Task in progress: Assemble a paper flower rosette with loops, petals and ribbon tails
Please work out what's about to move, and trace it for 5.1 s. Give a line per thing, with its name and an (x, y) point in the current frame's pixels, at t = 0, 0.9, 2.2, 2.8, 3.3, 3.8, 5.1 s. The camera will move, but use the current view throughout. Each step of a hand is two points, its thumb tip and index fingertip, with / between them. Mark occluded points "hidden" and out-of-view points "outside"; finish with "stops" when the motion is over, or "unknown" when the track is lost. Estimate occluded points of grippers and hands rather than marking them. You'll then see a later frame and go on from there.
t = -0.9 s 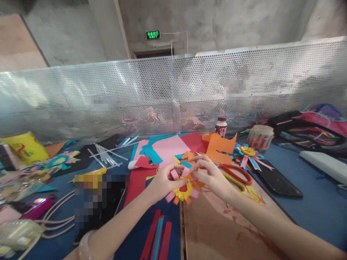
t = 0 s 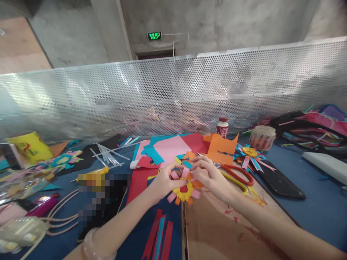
yellow, pink and orange paper flower rosette: (184, 188) (187, 184) (186, 182) (188, 183) (187, 190) (186, 192) (187, 196)
orange paper petal: hidden hidden (199, 174) (201, 174) (199, 178) (198, 180) (198, 182)
left hand: (188, 182)/(185, 170) (185, 179)/(187, 169) (185, 175)/(185, 165) stops
right hand: (193, 172)/(191, 172) (188, 179)/(188, 178) (186, 177)/(187, 172) (187, 176)/(186, 171) (186, 183)/(183, 178) (186, 184)/(183, 178) (186, 189)/(183, 181)

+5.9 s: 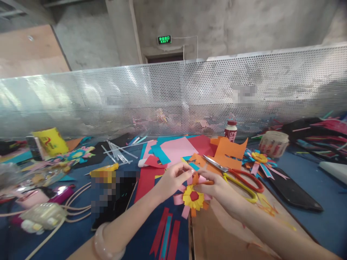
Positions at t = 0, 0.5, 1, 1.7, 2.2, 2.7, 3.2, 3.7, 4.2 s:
yellow, pink and orange paper flower rosette: (194, 196) (190, 193) (181, 189) (184, 187) stops
yellow hot glue gun: (105, 173) (103, 173) (101, 173) hidden (265, 232) (279, 197) (236, 171) (215, 169) (219, 175)
orange paper petal: (207, 183) hidden hidden hidden hidden (189, 171) (183, 167) (197, 175) (200, 177)
left hand: (192, 170)/(194, 173) (125, 169)/(122, 164) (111, 175)/(108, 171) (191, 226)/(187, 221) (192, 178)/(193, 174) (195, 167)/(194, 166) (184, 164)/(184, 165) (194, 173)/(196, 177) (193, 175)/(194, 177)
right hand: (195, 188)/(192, 182) (185, 185)/(183, 182) (178, 183)/(182, 181) (191, 202)/(182, 198) unknown

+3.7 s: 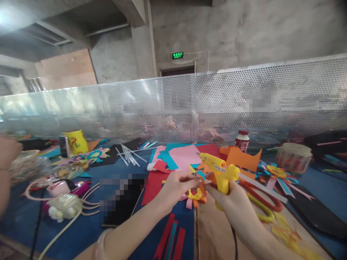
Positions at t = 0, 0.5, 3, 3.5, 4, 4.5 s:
yellow hot glue gun: (221, 171) (224, 176) (214, 193) stops
orange paper petal: (205, 181) (208, 184) (183, 167) stops
left hand: (202, 179)/(203, 183) (201, 180)/(201, 183) (184, 161)/(183, 165) (183, 161)/(184, 164) (182, 160)/(182, 163) (182, 160)/(181, 162)
right hand: (205, 182)/(206, 181) (210, 185)/(210, 187) (209, 203)/(201, 195) (209, 206)/(197, 195) (209, 207)/(196, 200) (209, 198)/(201, 208)

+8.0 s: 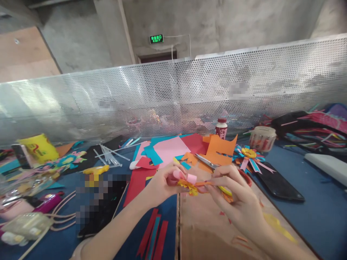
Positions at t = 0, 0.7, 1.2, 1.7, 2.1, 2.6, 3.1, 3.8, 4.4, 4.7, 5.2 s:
yellow, pink and orange paper flower rosette: (188, 185) (188, 187) (189, 186) (189, 185) (189, 185) (190, 189) (191, 192) stops
left hand: (190, 191)/(185, 180) (188, 190)/(184, 186) (190, 191)/(185, 183) (190, 191)/(184, 182) (190, 192)/(185, 182) (193, 194)/(189, 184) (196, 192)/(193, 185) (196, 190)/(196, 179) (195, 192)/(192, 184) (195, 190)/(192, 183) (197, 189)/(193, 186)
right hand: (211, 187)/(208, 189) (211, 193)/(209, 196) (212, 193)/(209, 195) (210, 192)/(210, 195) (211, 192)/(209, 194) (209, 186)/(213, 194) (207, 180)/(215, 191) (206, 179)/(214, 190) (208, 180)/(215, 191) (207, 181)/(216, 191) (205, 181)/(214, 191)

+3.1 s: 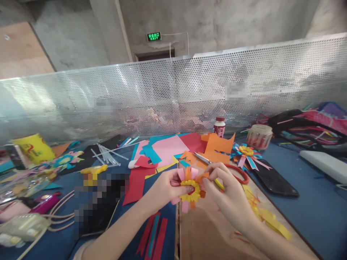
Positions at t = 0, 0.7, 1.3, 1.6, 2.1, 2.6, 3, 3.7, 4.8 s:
orange paper petal: (202, 177) (201, 175) (203, 176) (203, 177) (202, 177) (202, 177) (199, 180) stops
right hand: (206, 177)/(213, 188) (205, 176)/(213, 187) (207, 178)/(213, 188) (205, 178)/(214, 188) (204, 178)/(212, 188) (204, 177)/(210, 186) (203, 176)/(204, 183) (201, 178)/(200, 185) (195, 187)/(195, 193)

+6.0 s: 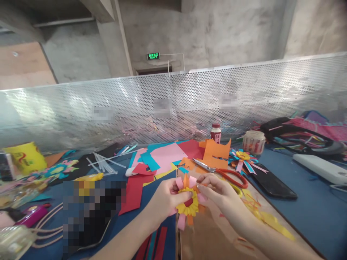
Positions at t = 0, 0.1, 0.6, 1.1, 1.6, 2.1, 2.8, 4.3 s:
orange paper petal: (196, 188) (196, 189) (197, 186) (199, 186) (200, 186) (203, 186) stops
left hand: (195, 195)/(191, 193) (196, 195)/(192, 192) (193, 193)/(192, 188) (194, 192)/(191, 193) (193, 193)/(184, 191) (196, 192)/(187, 178) (193, 190)/(189, 179) (191, 188)/(184, 175)
right hand: (197, 183)/(206, 195) (198, 185)/(206, 195) (204, 182)/(199, 189) (191, 191)/(194, 196) (190, 193)/(192, 196) (194, 187)/(194, 194) stops

